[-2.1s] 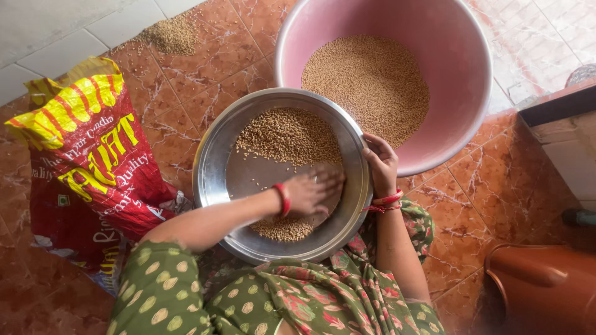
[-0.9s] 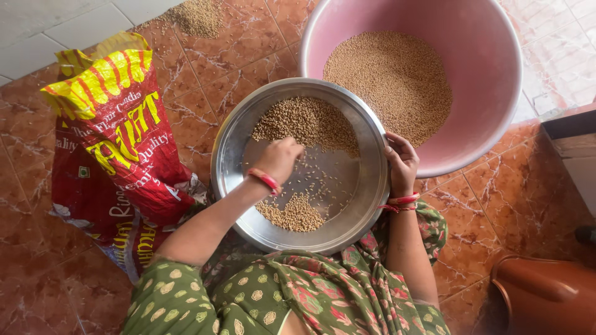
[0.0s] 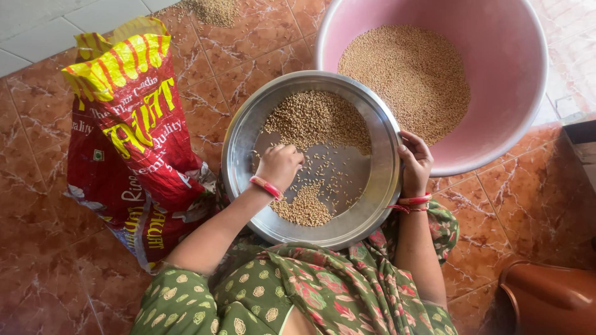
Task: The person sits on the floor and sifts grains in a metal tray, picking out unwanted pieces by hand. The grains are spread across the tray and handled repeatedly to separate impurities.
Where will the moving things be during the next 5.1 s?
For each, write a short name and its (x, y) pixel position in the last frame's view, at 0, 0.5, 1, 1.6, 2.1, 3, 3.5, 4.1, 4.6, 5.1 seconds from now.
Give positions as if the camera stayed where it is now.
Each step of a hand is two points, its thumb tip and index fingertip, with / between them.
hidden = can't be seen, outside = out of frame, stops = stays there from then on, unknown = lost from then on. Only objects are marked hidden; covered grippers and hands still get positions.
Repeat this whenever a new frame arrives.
left hand: (300, 166)/(298, 165) (302, 159)/(300, 161) (313, 169)/(311, 171) (308, 161)/(304, 160) (309, 160)/(308, 161) (320, 176)/(317, 175) (314, 160)/(314, 159) (326, 172)/(324, 172) (326, 171)/(324, 170) (329, 177)/(328, 176)

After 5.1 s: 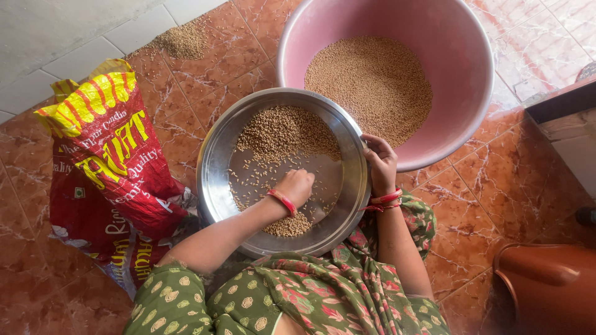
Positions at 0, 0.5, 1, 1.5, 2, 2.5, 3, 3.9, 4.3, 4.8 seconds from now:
round steel tray: (283, 173) (282, 174) (283, 177) (282, 175) (282, 175) (283, 173) (295, 168) stops
left hand: (308, 183)/(307, 183) (304, 184)/(302, 183) (304, 168)/(305, 169) (307, 203)/(308, 200) (310, 195)/(309, 193) (312, 215)/(311, 213) (300, 187)/(300, 186) (316, 198)/(318, 196) (304, 187)/(302, 186) (310, 177)/(315, 185)
right hand: (365, 149)/(365, 136) (365, 150)/(364, 136) (366, 152)/(364, 138) (366, 150)/(364, 137) (366, 150)/(365, 137) (366, 152)/(365, 138) (340, 190)/(336, 190) (343, 181)/(342, 183) (346, 184)/(347, 185) (326, 184)/(331, 183)

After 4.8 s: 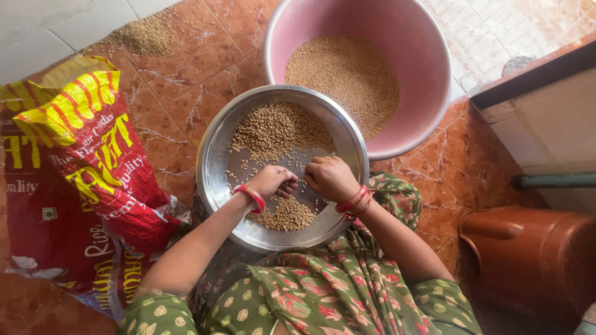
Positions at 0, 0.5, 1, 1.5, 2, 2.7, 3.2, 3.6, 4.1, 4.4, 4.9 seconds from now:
left hand: (290, 173)/(295, 182) (267, 175)/(271, 180) (252, 171)/(256, 173) (278, 180)/(287, 183) (230, 162)/(239, 164) (232, 157)/(230, 157) (219, 155)/(227, 156) (218, 129)/(220, 136) (226, 144)/(227, 140) (226, 163)/(228, 163) (236, 191)/(236, 191)
right hand: (309, 179)/(313, 177) (330, 184)/(322, 185) (345, 180)/(345, 183) (316, 181)/(321, 180) (325, 156)/(327, 158) (251, 162)/(252, 161) (236, 153)/(239, 152) (246, 120)/(244, 117) (257, 167)/(257, 165) (253, 160)/(257, 160) (283, 168)/(286, 168)

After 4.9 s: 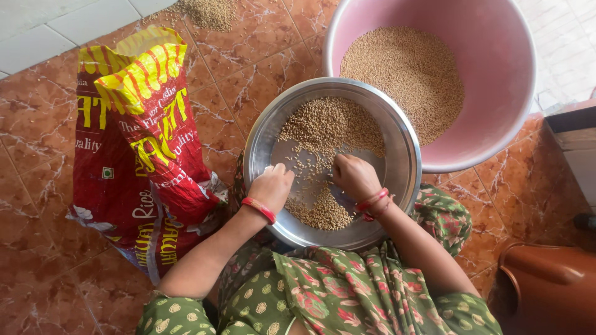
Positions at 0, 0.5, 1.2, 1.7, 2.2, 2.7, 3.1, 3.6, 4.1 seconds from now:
left hand: (286, 182)/(285, 182) (288, 191)/(287, 190) (290, 173)/(288, 174) (285, 156)/(285, 155) (298, 164)/(296, 163) (292, 174)/(291, 172) (298, 182)/(299, 182) (287, 165)/(286, 166) (295, 170)/(289, 170)
right hand: (337, 168)/(340, 168) (336, 174)/(334, 173) (330, 183)/(331, 182) (308, 183)/(309, 184) (340, 168)/(341, 165) (314, 182)/(315, 182) (319, 182)/(318, 182) (366, 163)/(368, 160) (314, 182)/(311, 179)

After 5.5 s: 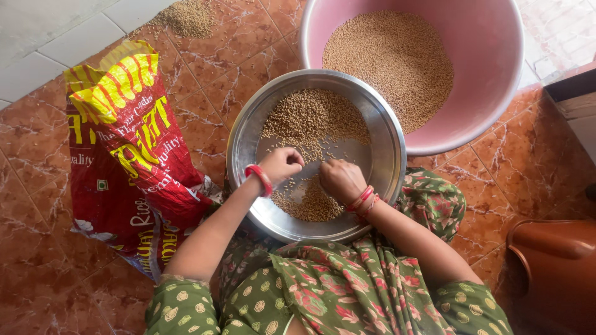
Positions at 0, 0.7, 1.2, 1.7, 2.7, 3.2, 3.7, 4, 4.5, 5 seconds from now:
left hand: (300, 166)/(301, 165) (295, 168)/(294, 169) (299, 184)/(296, 185) (284, 163)/(283, 163) (286, 158)/(290, 159) (300, 188)/(295, 182) (298, 173)/(290, 171) (287, 164)/(287, 166) (301, 179)/(302, 180) (300, 180)/(297, 176)
right hand: (323, 173)/(331, 175) (331, 174)/(333, 174) (336, 166)/(340, 169) (309, 191)/(313, 190) (318, 181)/(322, 182) (332, 162)/(332, 161) (337, 161)/(337, 157) (341, 159)/(337, 156) (323, 174)/(323, 174) (327, 165)/(326, 168)

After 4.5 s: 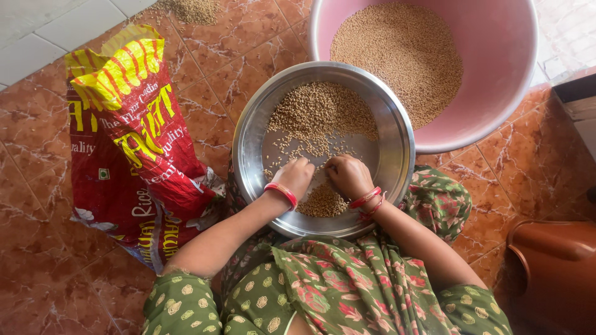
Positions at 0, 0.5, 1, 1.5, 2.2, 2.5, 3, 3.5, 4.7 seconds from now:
left hand: (306, 173)/(307, 174) (305, 174)/(302, 170) (307, 169)/(305, 169) (310, 177)/(309, 176) (300, 153)/(309, 160) (281, 142)/(287, 145) (268, 156)/(270, 146) (272, 142)/(273, 134) (290, 141)/(288, 141)
right hand: (328, 169)/(329, 169) (333, 160)/(332, 163) (327, 178)/(327, 178) (335, 167)/(335, 167) (308, 174)/(300, 168) (340, 149)/(330, 141) (374, 162)/(368, 150) (380, 164)/(375, 158) (379, 168)/(375, 163)

